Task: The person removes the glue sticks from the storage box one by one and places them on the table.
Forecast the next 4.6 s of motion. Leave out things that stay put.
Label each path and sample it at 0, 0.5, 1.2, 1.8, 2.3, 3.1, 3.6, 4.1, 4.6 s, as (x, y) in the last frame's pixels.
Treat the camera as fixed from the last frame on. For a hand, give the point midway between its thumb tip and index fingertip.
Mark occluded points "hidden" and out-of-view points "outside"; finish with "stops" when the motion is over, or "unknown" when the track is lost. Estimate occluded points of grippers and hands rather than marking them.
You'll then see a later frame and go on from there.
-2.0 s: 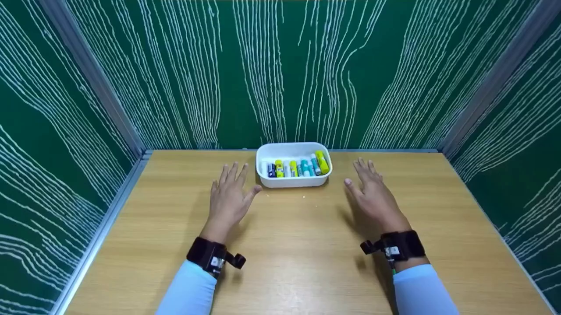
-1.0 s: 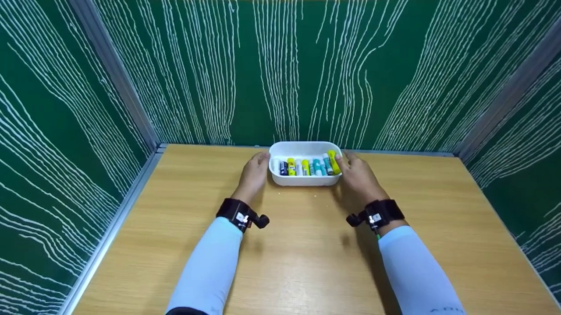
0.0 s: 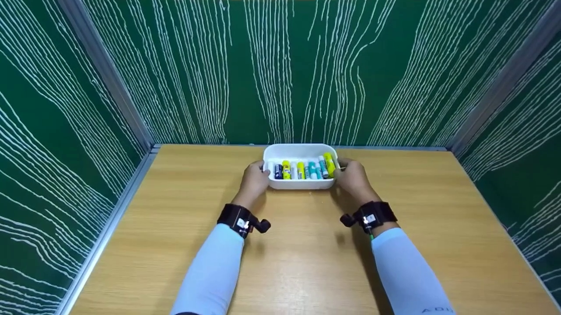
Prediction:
white plastic storage box: (301, 166) (303, 179) (302, 194) (303, 200) (305, 203) stops
left hand: (279, 164) (278, 175) (274, 181) (274, 184) (274, 186) (276, 188) (276, 183) stops
right hand: (348, 164) (351, 173) (350, 178) (350, 186) (351, 188) (351, 188) (351, 188) (343, 186) (325, 197)

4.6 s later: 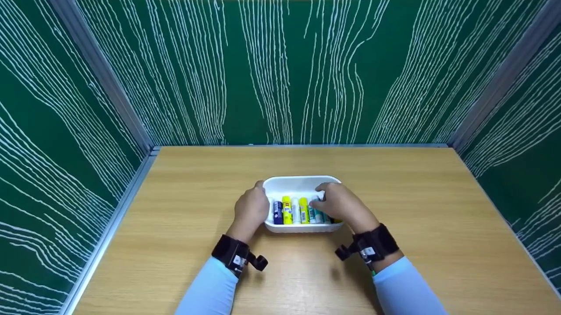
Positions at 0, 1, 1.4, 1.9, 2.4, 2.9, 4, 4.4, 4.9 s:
teal glue stick with white cap: (318, 213) (316, 207) (316, 207) (315, 206) (319, 200) (328, 197) (355, 191) (351, 195) hidden
right hand: (324, 196) (324, 207) (324, 209) (323, 207) (324, 195) (334, 187) (362, 183) (358, 192) (354, 198)

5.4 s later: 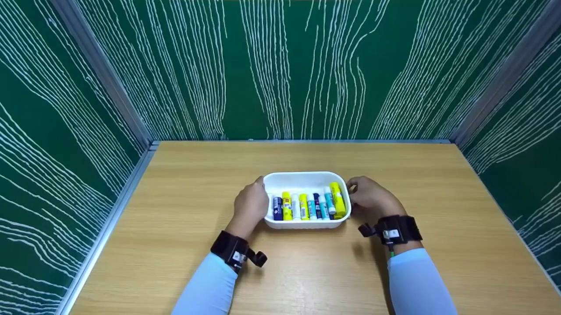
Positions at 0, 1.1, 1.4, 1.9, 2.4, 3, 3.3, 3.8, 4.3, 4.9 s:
right hand: (355, 198) (357, 187) (359, 175) (343, 180) (333, 192) (330, 199) (330, 202) stops

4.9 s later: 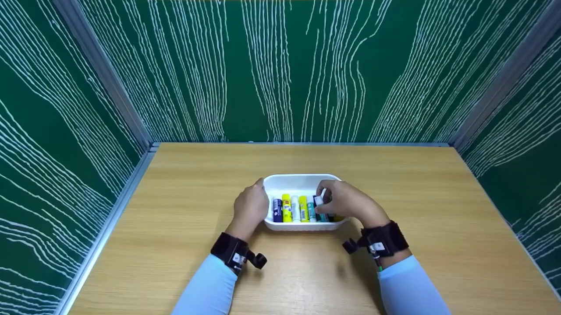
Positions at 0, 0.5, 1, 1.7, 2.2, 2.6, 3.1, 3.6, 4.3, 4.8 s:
teal glue stick with white cap: (321, 207) (318, 208) (317, 209) (323, 201) (326, 194) (332, 190) (342, 183) (353, 183) (355, 192) (353, 200)
right hand: (328, 204) (326, 207) (327, 206) (329, 196) (333, 187) (339, 182) (351, 176) (362, 174) (364, 183) (361, 193)

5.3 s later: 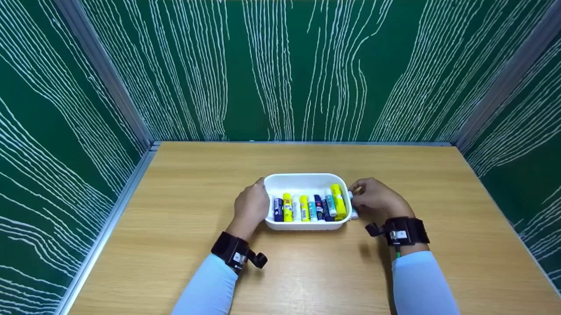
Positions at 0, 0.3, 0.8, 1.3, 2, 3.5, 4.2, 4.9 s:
right hand: (360, 198) (359, 198) (359, 195) (359, 197) (360, 194) (321, 195) (317, 200) (317, 200)

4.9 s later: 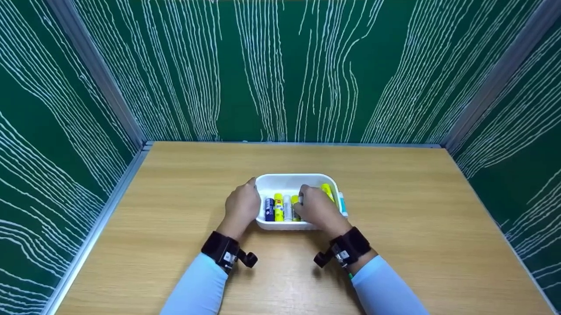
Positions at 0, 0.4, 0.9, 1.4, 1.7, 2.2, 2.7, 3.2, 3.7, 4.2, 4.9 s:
teal glue stick with white cap: hidden (301, 199) (297, 203) (297, 203) (302, 200) (319, 192) (337, 182) (353, 188) (352, 197) (351, 201) (349, 204)
right hand: (308, 200) (306, 200) (304, 201) (304, 200) (309, 193) (326, 179) (346, 173) (359, 179) (359, 188) (358, 192) (356, 196)

